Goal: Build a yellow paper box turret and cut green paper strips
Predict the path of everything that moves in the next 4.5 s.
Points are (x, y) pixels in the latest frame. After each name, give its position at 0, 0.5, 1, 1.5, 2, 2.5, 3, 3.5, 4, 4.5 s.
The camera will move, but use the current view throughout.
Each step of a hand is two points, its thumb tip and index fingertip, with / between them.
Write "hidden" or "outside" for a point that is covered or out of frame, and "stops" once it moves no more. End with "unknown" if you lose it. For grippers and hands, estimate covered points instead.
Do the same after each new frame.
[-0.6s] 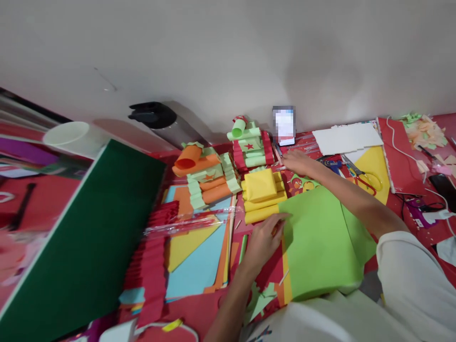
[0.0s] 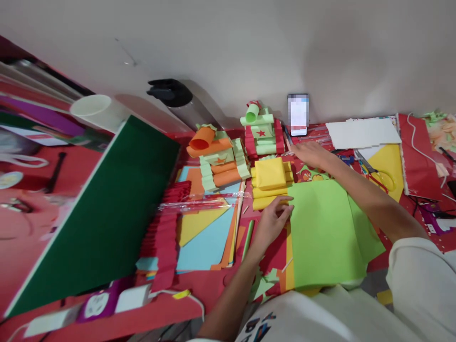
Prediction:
white marker pen: (289, 154) (297, 163) (308, 176) (309, 177) (307, 181) stops
left hand: (293, 207)/(292, 202) (293, 205)/(294, 201) (293, 206)/(294, 198) (292, 206)/(294, 197) (291, 206)/(293, 196) (291, 206)/(290, 193) stops
right hand: (300, 153)/(290, 148) (300, 157)/(297, 145) (303, 170)/(293, 171) (298, 178)/(295, 179) (298, 183)/(294, 182) stops

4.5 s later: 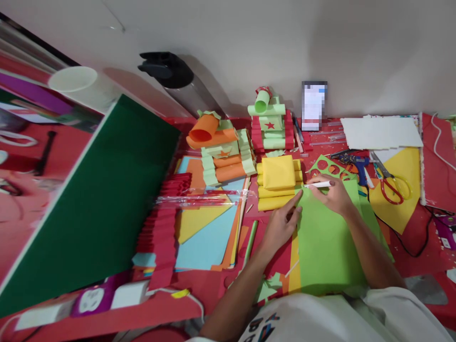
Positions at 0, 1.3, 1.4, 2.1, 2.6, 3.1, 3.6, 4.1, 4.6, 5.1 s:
light green paper sheet: (333, 237) (333, 237) (333, 237) (330, 237) (320, 241) (314, 243) (312, 231) (312, 226) (318, 230) (320, 229)
yellow paper tank body: (279, 181) (279, 181) (279, 181) (279, 181) (282, 176) (274, 184) (206, 208) (209, 210) (207, 214) (206, 217)
white marker pen: (320, 184) (321, 183) (322, 183) (328, 181) (321, 185) (334, 184) (304, 174) (302, 168) (300, 177) (300, 170)
left hand: (300, 208)/(299, 192) (300, 208)/(300, 193) (300, 208)/(300, 193) (301, 210)/(303, 193) (269, 192)/(266, 182) (267, 217)/(256, 197) (216, 235)/(199, 226) (224, 243)/(204, 231) unknown
right hand: (310, 185)/(306, 186) (311, 186)/(307, 184) (311, 185)/(306, 184) (317, 188)/(314, 185) (311, 193)/(312, 192) (319, 195)/(321, 193) (303, 181)/(300, 182) (298, 181)/(299, 179) (299, 183)/(299, 186) (295, 179)/(293, 176)

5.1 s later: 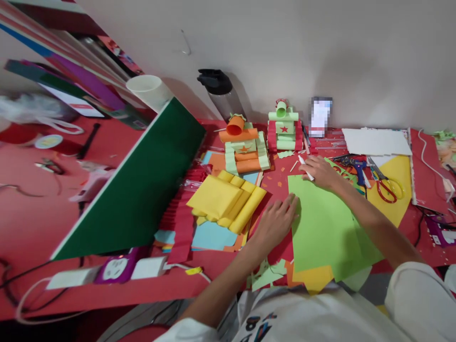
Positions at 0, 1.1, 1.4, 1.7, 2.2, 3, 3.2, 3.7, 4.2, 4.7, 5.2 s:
light green paper sheet: (322, 224) (316, 219) (316, 219) (316, 219) (317, 218) (315, 212) (315, 211) (315, 213) (315, 212) (314, 206) (314, 206)
white marker pen: (306, 168) (307, 177) stops
left hand: (294, 216)/(298, 202) (287, 209)/(288, 199) (287, 210)/(289, 199) (287, 209)/(288, 198) (288, 209)/(289, 198) (290, 207)/(291, 195) (287, 208)/(289, 198) (286, 210)/(287, 198) (288, 212)/(287, 197) (289, 207)/(287, 191) (286, 210)/(288, 199)

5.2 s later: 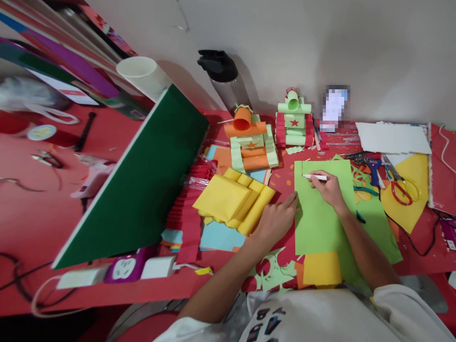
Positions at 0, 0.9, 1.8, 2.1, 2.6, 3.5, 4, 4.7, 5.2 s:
white marker pen: (317, 177) (321, 178) (318, 181) (321, 178) (319, 183) (322, 182) (320, 187) stops
left hand: (295, 209)/(296, 197) (300, 211)/(297, 192) (298, 211)/(296, 197) (301, 214)/(297, 194) (299, 211)/(296, 195) (302, 218)/(297, 197) (300, 210)/(295, 193) (291, 208)/(295, 200) (294, 212)/(296, 200)
right hand: (311, 178)/(310, 177) (315, 176)/(313, 176) (312, 181)/(311, 183) (315, 179)/(313, 178) (313, 182)/(311, 183) (316, 182)/(314, 183) (315, 186)/(312, 186) (314, 189)/(312, 190) (315, 190)/(314, 192)

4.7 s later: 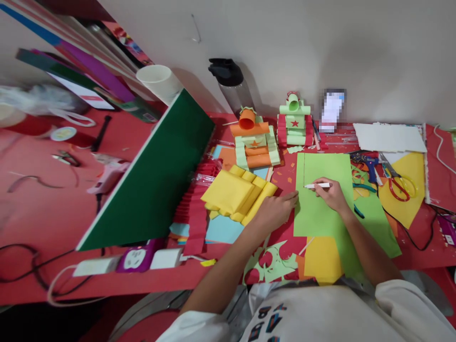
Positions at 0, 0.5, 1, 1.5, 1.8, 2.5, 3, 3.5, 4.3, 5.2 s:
white marker pen: (318, 185) (319, 186) (319, 184) (318, 186) (318, 190) (318, 190) (318, 194) (318, 195) (319, 198) (317, 201)
right hand: (313, 185)/(311, 187) (314, 186)/(313, 189) (314, 185)/(311, 183) (314, 188)/(312, 187) (313, 189)/(312, 190) (314, 191)/(312, 190) (313, 194)/(312, 194) (313, 195)/(312, 195) (314, 200)/(311, 199) (313, 202)/(311, 203)

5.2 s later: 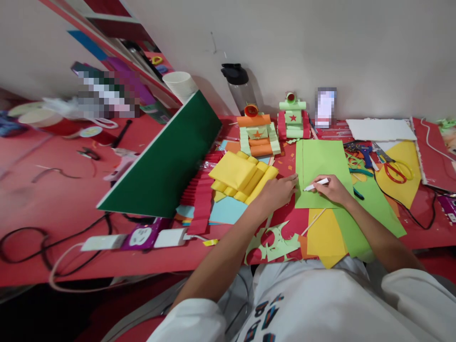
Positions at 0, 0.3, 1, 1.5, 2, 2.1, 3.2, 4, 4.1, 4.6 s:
white marker pen: (317, 184) (318, 183) (316, 191) (316, 191) (317, 192) (315, 195) (316, 190) (318, 182) (317, 185) (325, 174)
right hand: (312, 185)/(311, 187) (313, 184)/(311, 186) (312, 191)/(311, 194) (312, 194)/(310, 197) (312, 196)/(310, 199) (312, 198)/(310, 200) (312, 194)/(310, 197) (313, 183)/(312, 185) (312, 184)/(311, 186) (320, 175)/(315, 175)

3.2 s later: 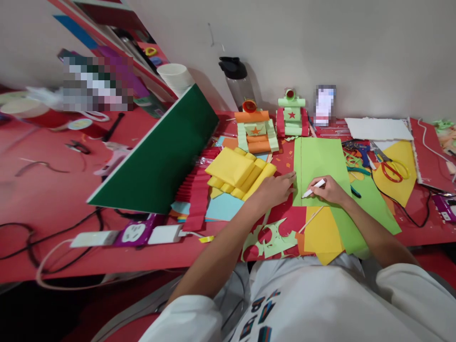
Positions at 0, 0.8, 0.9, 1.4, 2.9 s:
light green paper sheet: (321, 171) (321, 171) (321, 171) (321, 174) (319, 183)
white marker pen: (313, 188) (315, 180) (315, 183) (323, 172) (322, 133)
right hand: (309, 192)/(308, 195) (311, 181)/(309, 183) (310, 182)/(309, 184) (318, 173)/(313, 173) (316, 142)/(318, 142)

